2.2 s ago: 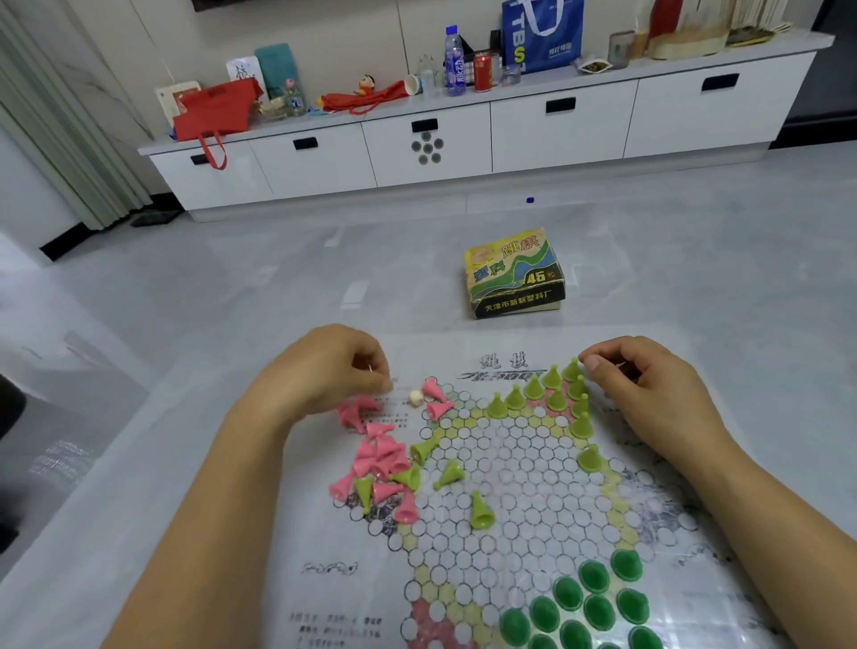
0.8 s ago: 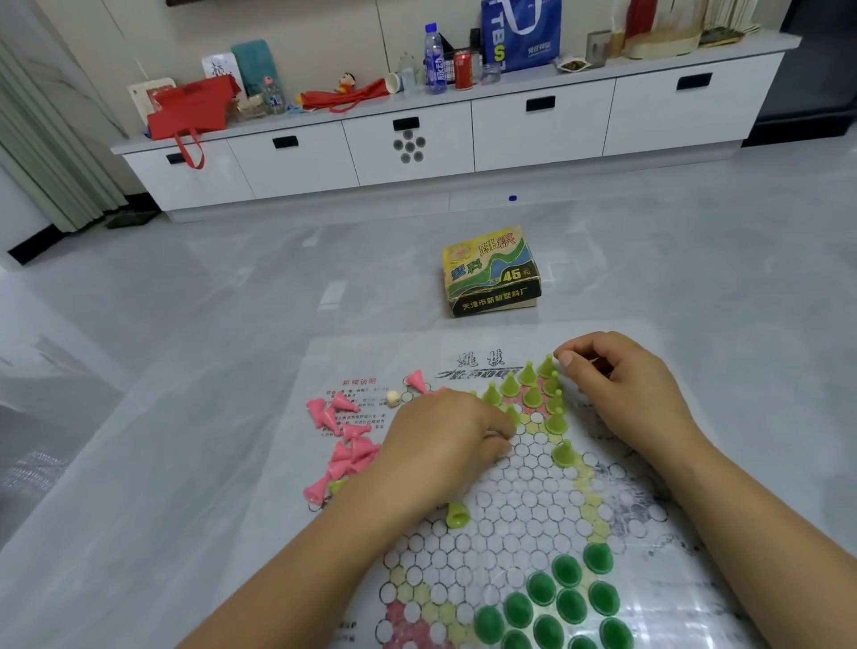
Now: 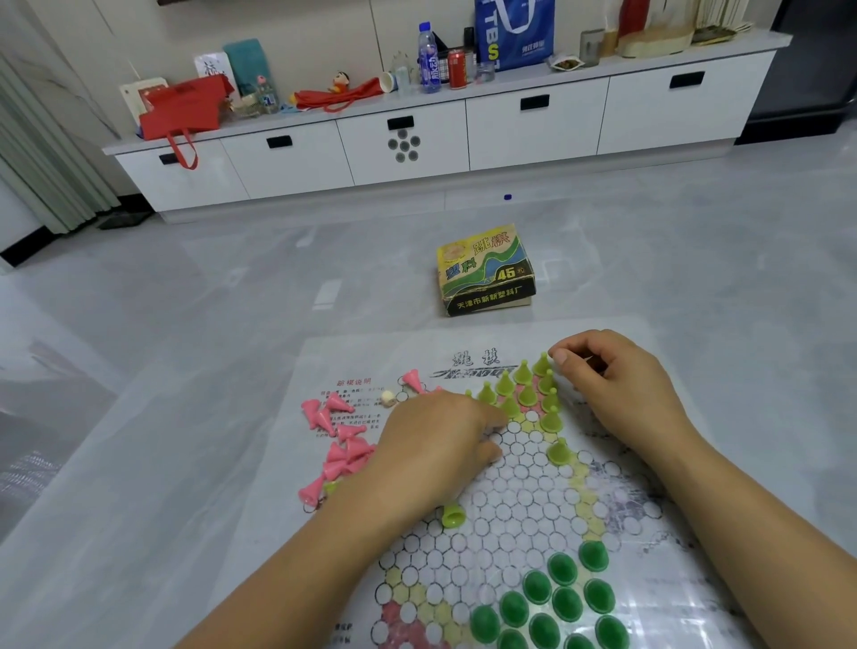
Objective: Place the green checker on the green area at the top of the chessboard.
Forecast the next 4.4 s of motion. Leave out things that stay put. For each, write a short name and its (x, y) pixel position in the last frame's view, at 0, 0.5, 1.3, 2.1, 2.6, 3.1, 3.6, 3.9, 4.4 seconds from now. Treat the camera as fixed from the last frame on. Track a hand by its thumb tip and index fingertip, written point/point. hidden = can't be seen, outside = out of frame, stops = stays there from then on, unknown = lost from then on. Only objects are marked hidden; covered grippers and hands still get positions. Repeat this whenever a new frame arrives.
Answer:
light green checker: (421, 474) (421, 474) (503, 441) (521, 421) (529, 420) stops
left hand: (508, 435)/(507, 423) (402, 454)/(392, 441) (507, 427)/(512, 414) (509, 426)/(505, 423) (519, 433)/(517, 426) (524, 429)/(520, 426) (397, 353)/(398, 360) (390, 484)/(390, 461) (424, 420)/(422, 418)

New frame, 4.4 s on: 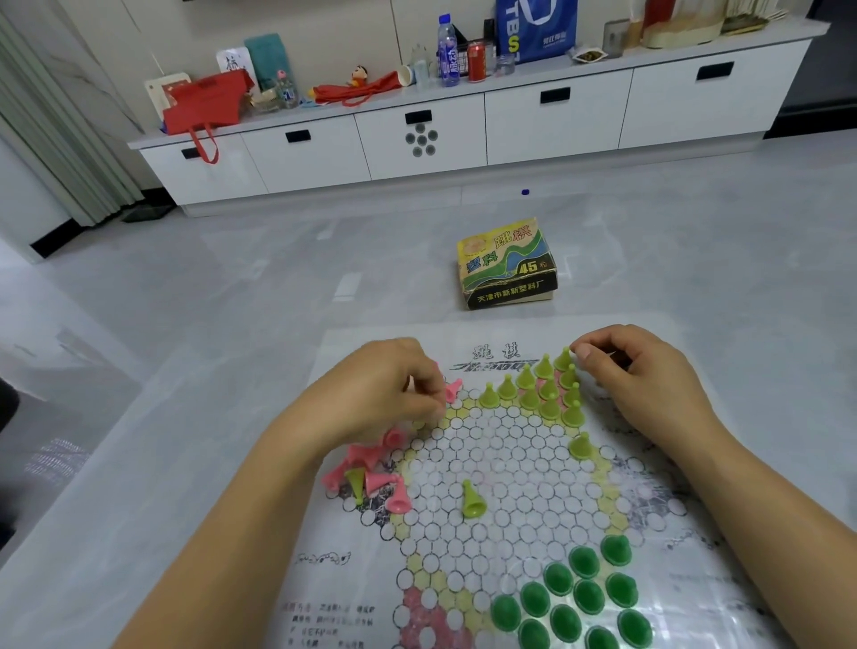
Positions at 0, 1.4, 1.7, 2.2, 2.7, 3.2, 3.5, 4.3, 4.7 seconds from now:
light green checker: (355, 483) (355, 483) (355, 483) (355, 483) (355, 483) (358, 487) (365, 438) (531, 431) (542, 425)
left hand: (445, 411)/(443, 409) (513, 406)/(498, 407) (511, 406)/(498, 406) (466, 386)/(456, 387) (359, 446)/(361, 434) (366, 479)/(381, 467) (374, 437)/(379, 434) (537, 426)/(526, 431) (535, 422)/(527, 427)

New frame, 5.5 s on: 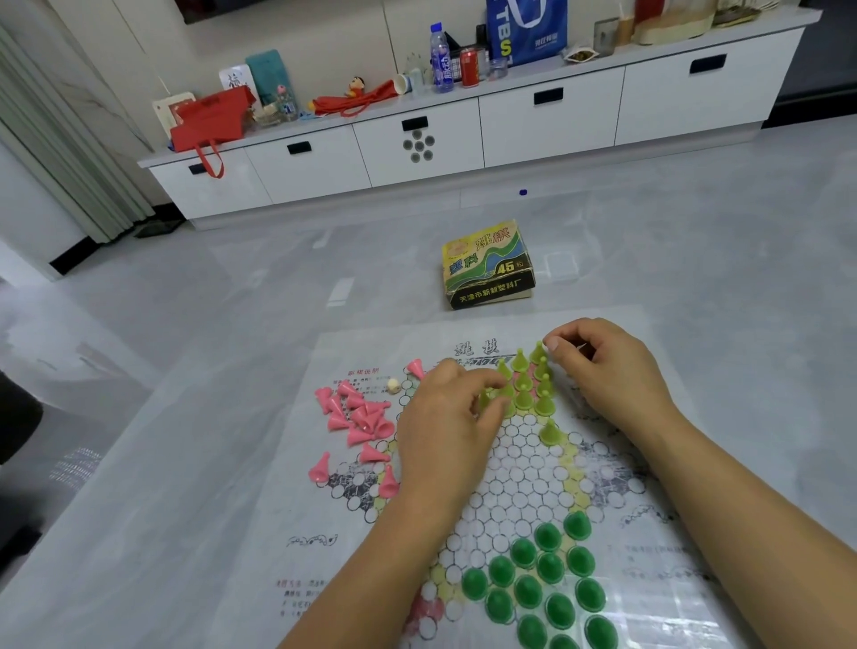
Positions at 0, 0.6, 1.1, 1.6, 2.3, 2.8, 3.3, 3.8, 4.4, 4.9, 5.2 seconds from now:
light green checker: (451, 486) (451, 486) (451, 486) (453, 484) (517, 431) (524, 428) (528, 421) (528, 421) (528, 421) (528, 421) hidden
left hand: (512, 388)/(511, 373) (512, 389)/(517, 384) (479, 378)/(476, 370) (458, 498)/(474, 469) (532, 432)/(539, 397) (529, 423)/(516, 425) (536, 417)/(515, 423) (576, 442)/(506, 451) (574, 441)/(508, 446) (578, 460)/(502, 456) (532, 395)/(508, 448)
right hand: (550, 335)/(542, 344) (550, 336)/(544, 344) (550, 335)/(544, 343) (550, 334)/(542, 345) (548, 334)/(542, 343) (549, 334)/(542, 344) (548, 336)/(542, 344) (548, 335)/(542, 343) (550, 334)/(543, 343) (585, 308)/(575, 302) (639, 286)/(617, 291)

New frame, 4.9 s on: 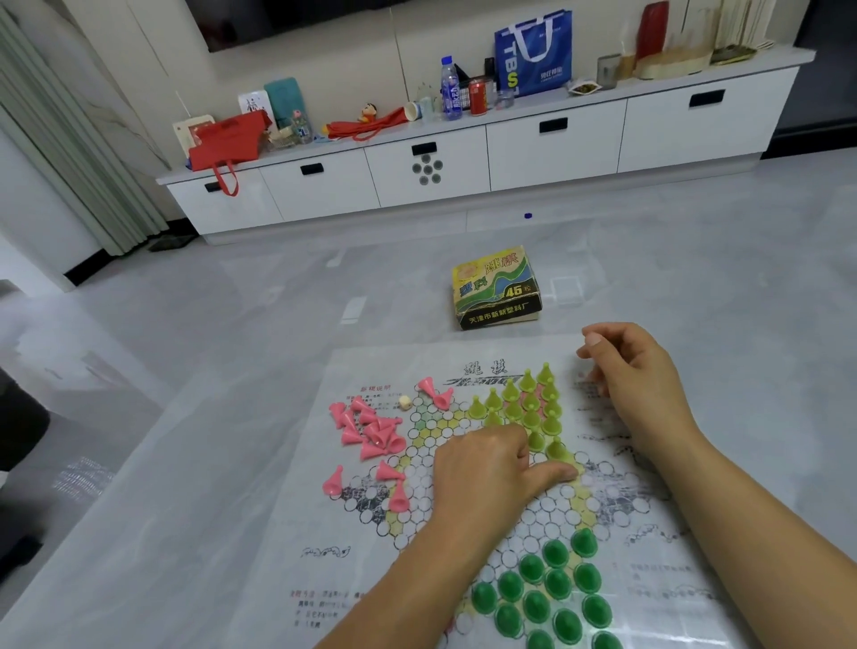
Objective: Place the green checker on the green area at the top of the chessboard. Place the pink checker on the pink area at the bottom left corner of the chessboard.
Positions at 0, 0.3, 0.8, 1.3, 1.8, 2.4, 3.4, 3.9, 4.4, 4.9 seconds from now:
small white die: (404, 401) (404, 401) (404, 401) hidden hidden hidden hidden hidden hidden (293, 428)
bunch of pink checkers: (371, 434) (371, 434) (371, 434) (363, 434) (331, 413) (321, 477) (329, 451) (311, 439) (278, 459) (279, 448)
left hand: (585, 479)/(511, 474) (542, 415)/(517, 466) (452, 484)/(451, 476) (421, 478)/(393, 395) (427, 408)/(442, 391) (343, 485)/(367, 441) (348, 442)/(353, 429) (332, 424)/(330, 427) (344, 506)/(349, 496) (293, 451)/(310, 445)
right hand: (591, 332)/(581, 327) (642, 313)/(621, 318) (706, 310)/(662, 312) (673, 311)/(639, 317) (596, 337)/(576, 357) (574, 413)/(558, 423) (571, 482)/(569, 471) (582, 468)/(586, 474) (595, 486)/(579, 458) (591, 479)/(583, 459)

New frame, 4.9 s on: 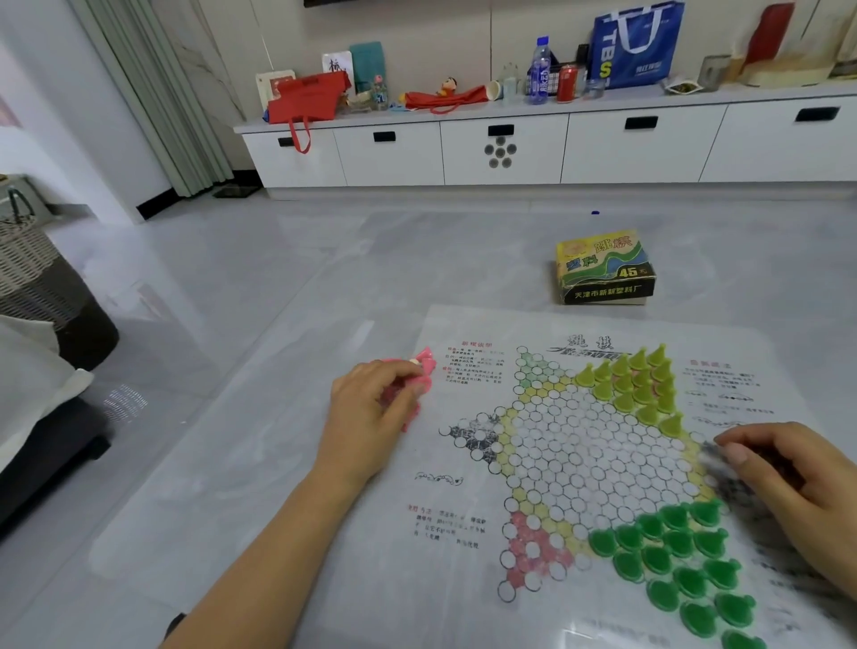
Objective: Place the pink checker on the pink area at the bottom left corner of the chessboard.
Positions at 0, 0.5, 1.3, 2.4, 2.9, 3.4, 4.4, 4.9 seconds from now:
bunch of pink checkers: (418, 373) (401, 382) stops
left hand: (425, 380)/(431, 380) (446, 422)/(449, 413) (428, 416)/(415, 410) (470, 398)/(464, 392) (478, 409)/(469, 405) (416, 371)/(423, 372) (382, 408)/(387, 406) (443, 458)/(438, 454)
right hand: (746, 446)/(715, 434) (731, 451)/(710, 442) (736, 456)/(708, 440) (744, 463)/(707, 438) (746, 461)/(707, 438) (741, 462)/(707, 438) (745, 461)/(707, 435) (733, 458)/(707, 439)

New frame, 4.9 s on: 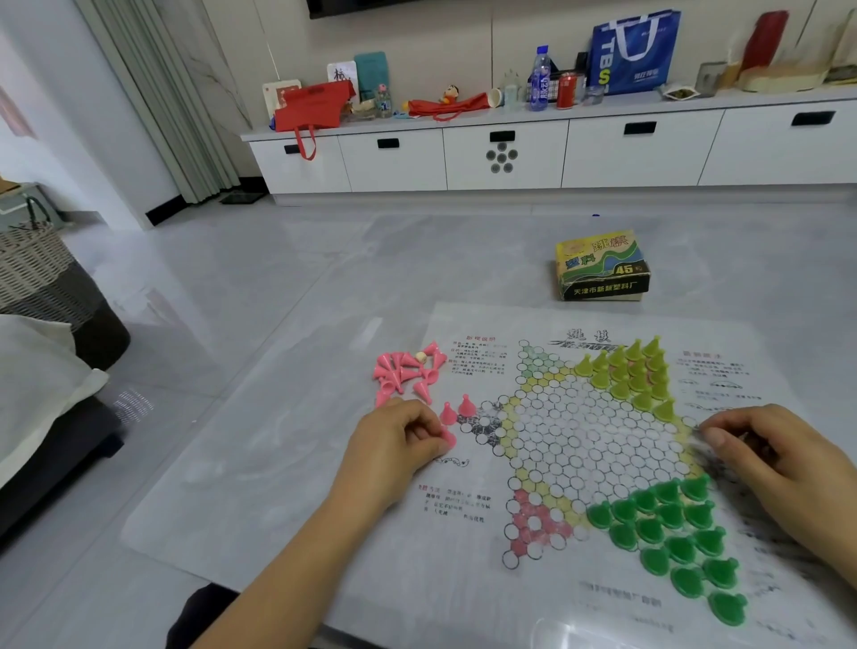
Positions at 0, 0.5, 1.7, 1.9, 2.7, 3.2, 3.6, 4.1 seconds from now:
pink checker: (447, 438) (460, 428) stops
pink checker: hidden hidden hidden hidden (466, 359) (496, 384) (491, 401) (485, 403)
left hand: (450, 443)/(446, 437) (466, 429)/(451, 435) (410, 369)/(397, 381) (378, 370)/(371, 354) (408, 397)/(398, 356) (412, 388)/(421, 351) (416, 392)/(428, 364) (421, 384)/(425, 372)
right hand: (718, 433)/(696, 420) (717, 435)/(699, 423) (712, 414)/(708, 421) (662, 400)/(652, 395) (466, 354)/(467, 345) (489, 386)/(492, 377) (482, 398)/(485, 388) (479, 400)/(473, 381)

